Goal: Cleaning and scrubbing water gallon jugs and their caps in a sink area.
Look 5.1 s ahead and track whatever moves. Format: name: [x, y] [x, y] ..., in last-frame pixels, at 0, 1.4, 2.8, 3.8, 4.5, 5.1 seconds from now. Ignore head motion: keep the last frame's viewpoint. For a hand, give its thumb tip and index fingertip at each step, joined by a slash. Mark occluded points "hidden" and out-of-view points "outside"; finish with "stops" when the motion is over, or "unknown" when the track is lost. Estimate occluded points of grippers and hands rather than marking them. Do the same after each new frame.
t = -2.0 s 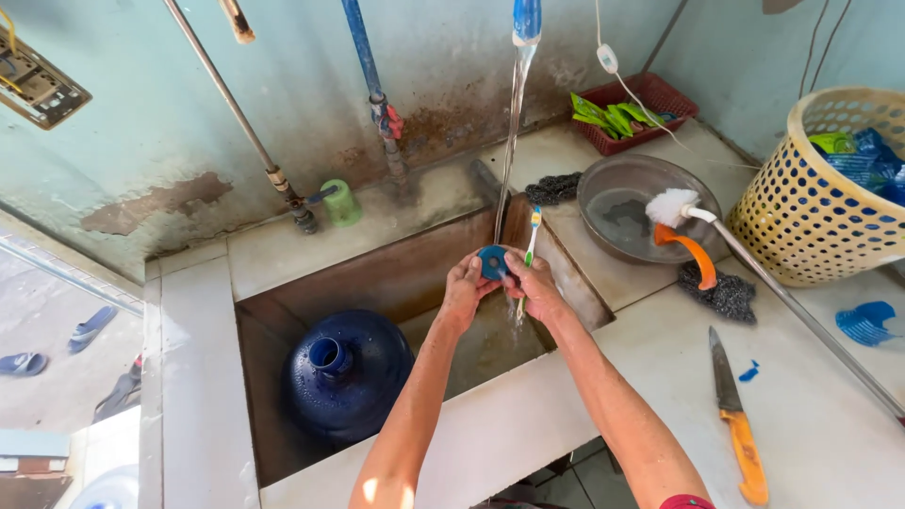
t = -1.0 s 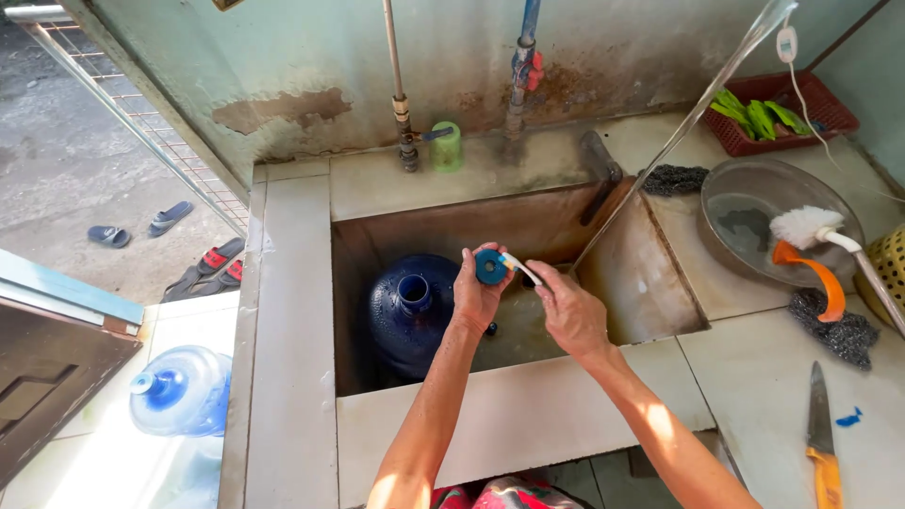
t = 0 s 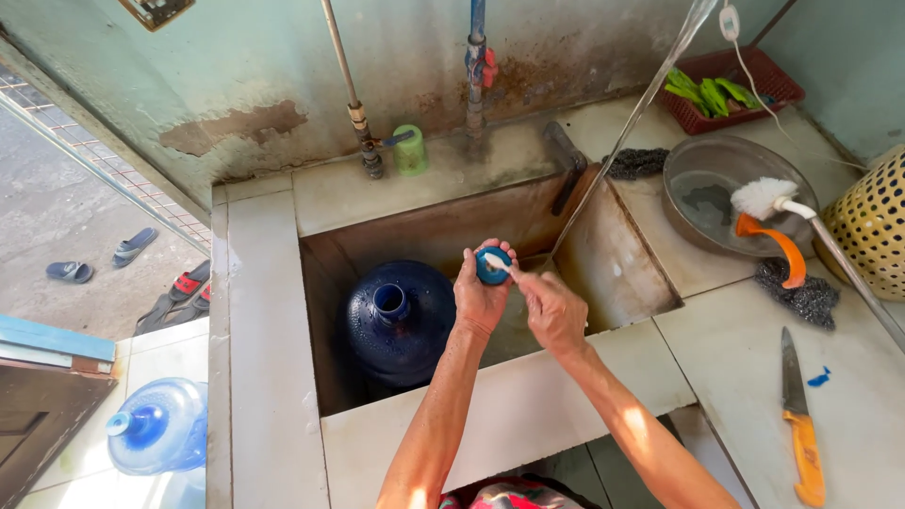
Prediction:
blue round jug cap: [491, 264] [497, 259] [512, 253] [541, 265] [586, 271] [596, 272]
green and white toothbrush: [515, 274] [526, 277] [536, 281] [596, 286] [658, 293] [669, 307]
left hand: [464, 250]/[492, 245] [475, 237]/[501, 238] [487, 234]/[513, 234] [530, 239]/[555, 252] [575, 247]/[597, 259] [588, 247]/[607, 262]
right hand: [523, 296]/[510, 278] [541, 291]/[525, 270] [532, 292]/[529, 273] [589, 311]/[569, 287] [626, 317]/[612, 293] [639, 326]/[617, 295]

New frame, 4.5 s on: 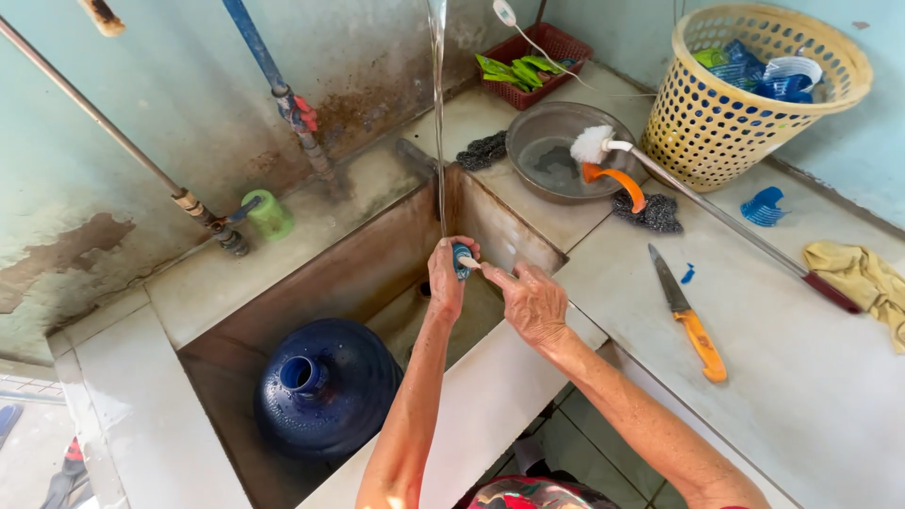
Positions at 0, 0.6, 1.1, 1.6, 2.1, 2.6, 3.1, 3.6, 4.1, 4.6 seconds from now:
blue round jug cap: [461, 257] [471, 255] [479, 248] [462, 230] [447, 231] [448, 239] [429, 241] [415, 246] [416, 245] [434, 249]
green and white toothbrush: [479, 269] [490, 276] [511, 265] [537, 261] [541, 243] [560, 156] [563, 182] stops
left hand: [442, 239]/[467, 243] [454, 234]/[478, 241] [478, 241]/[483, 230] [460, 226]/[462, 223] [450, 228]/[446, 219] [445, 228]/[444, 230] [414, 235]/[421, 233] [387, 238]/[420, 230] [391, 241]/[416, 233] [439, 244]/[439, 242]
right hand: [504, 287]/[483, 271] [517, 291]/[489, 270] [517, 279]/[506, 265] [536, 273]/[531, 262] [542, 256]/[537, 246] [561, 171]/[556, 159] [599, 164]/[603, 153] [541, 192]/[535, 187] [419, 249]/[423, 235] [511, 253]/[512, 251]

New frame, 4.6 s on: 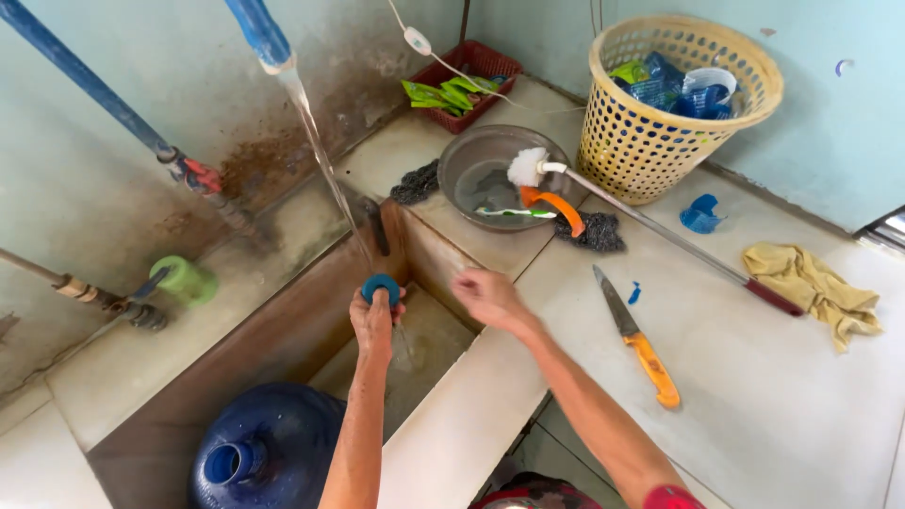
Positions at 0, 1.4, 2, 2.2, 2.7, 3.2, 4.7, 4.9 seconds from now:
blue round jug cap: [380, 291] [348, 294] [360, 305] [358, 319] [372, 280] [331, 323] [316, 340] [317, 340]
green and white toothbrush: [516, 212] [516, 212] [516, 212] [516, 212] [495, 222] [404, 308] [311, 389] [306, 373]
steel wool scourer: [595, 232] [364, 322] [372, 314] [482, 267] [537, 298] stops
left hand: [385, 285]/[385, 282] [325, 289]/[352, 289] [332, 294]/[353, 297] [346, 301]/[358, 303] [359, 259]/[364, 268] [305, 310]/[321, 319] [295, 336]/[312, 338] [292, 337]/[311, 341]
right hand: [460, 288]/[462, 284] [362, 324]/[368, 298] [383, 303]/[394, 297] [476, 277]/[485, 267] [503, 214]/[503, 206] [423, 301]/[416, 290] [335, 368]/[337, 367] [340, 366]/[341, 366]

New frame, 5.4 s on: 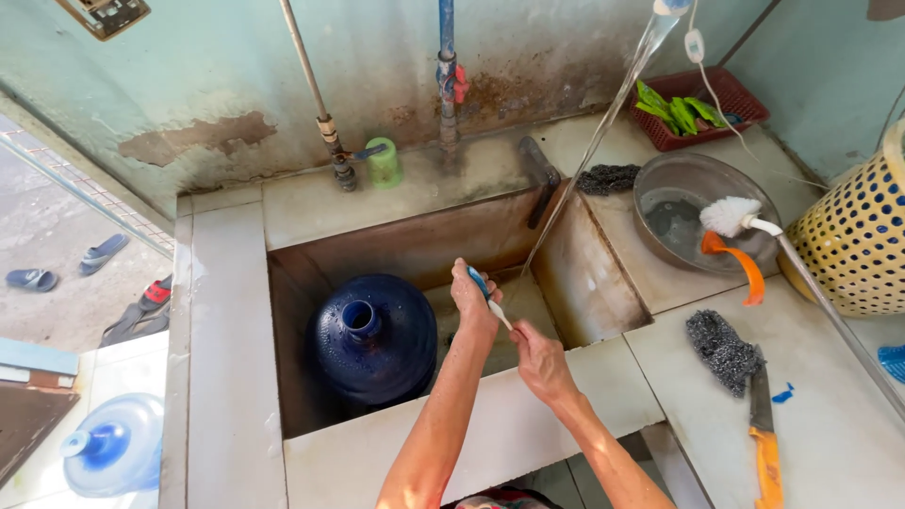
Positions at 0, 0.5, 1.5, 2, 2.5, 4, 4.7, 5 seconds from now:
blue round jug cap: [478, 281] [479, 277] [483, 270] [485, 278] [481, 281] [504, 274] [492, 281] [479, 288]
green and white toothbrush: [509, 327] [494, 292] [528, 300] [488, 299] [504, 293] [512, 268] [508, 291] [499, 300]
left hand: [459, 264]/[476, 277] [464, 257]/[484, 268] [469, 262]/[485, 254] [471, 275]/[481, 266] [472, 276]/[482, 267] [481, 255]/[506, 265] [489, 277]/[496, 271] [476, 282]/[483, 275]
right hand: [517, 328]/[515, 325] [505, 302]/[498, 279] [528, 307]/[525, 292] [507, 309]/[501, 297] [507, 305]/[502, 296] [515, 278]/[512, 261] [512, 304]/[508, 294] [508, 308]/[505, 297]

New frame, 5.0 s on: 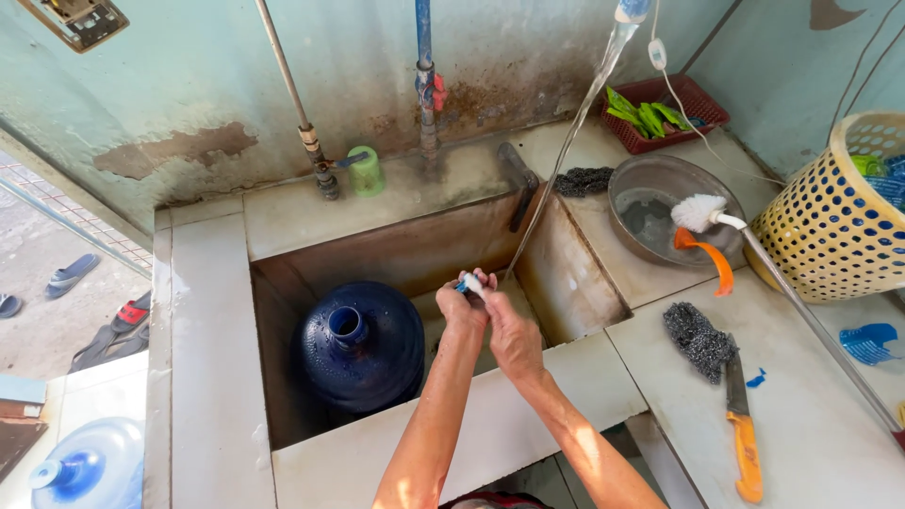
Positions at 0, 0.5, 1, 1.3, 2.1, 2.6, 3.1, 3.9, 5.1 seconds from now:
blue round jug cap: [462, 286] [467, 280] [466, 279] [476, 281] [467, 280] [486, 296] [482, 281] [493, 281] [506, 268]
green and white toothbrush: [482, 294] [478, 305] [487, 296] [477, 299] [497, 300] [500, 295] [500, 291] [496, 293] [519, 295]
left hand: [460, 279]/[466, 272] [462, 279]/[468, 270] [460, 276]/[468, 269] [461, 277]/[472, 272] [464, 271]/[480, 268] [460, 273]/[490, 277] [477, 269]/[488, 272] [478, 274]/[494, 278] [493, 253]/[507, 269]
right hand: [491, 302]/[488, 291] [490, 307]/[486, 297] [493, 304]/[489, 295] [486, 306]/[481, 295] [501, 300]/[498, 293] [496, 301]/[489, 284] [509, 304]/[501, 276] [510, 311]/[503, 284] [530, 313]/[527, 283]

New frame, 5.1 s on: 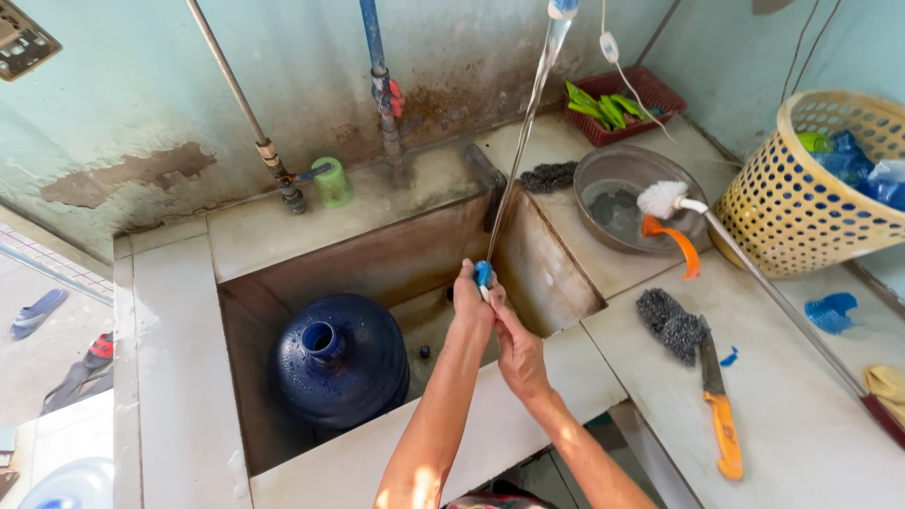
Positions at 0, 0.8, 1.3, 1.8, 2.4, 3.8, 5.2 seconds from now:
blue round jug cap: [482, 273] [482, 281] [493, 276] [508, 250] [481, 248] [497, 247] [480, 276]
green and white toothbrush: [488, 298] [515, 305] [512, 284] [524, 261] [649, 218] [664, 216] [664, 216]
left hand: [468, 260]/[483, 274] [462, 275]/[479, 277] [474, 268]/[495, 268] [491, 248]/[505, 253] [483, 247]/[483, 242] [497, 234]/[496, 234] [497, 287]/[490, 265]
right hand: [504, 316]/[498, 286] [519, 314]/[514, 298] [523, 303]/[514, 291] [531, 287]/[524, 276] [615, 221]/[611, 208] [506, 223]/[500, 236] [611, 234]/[609, 225]

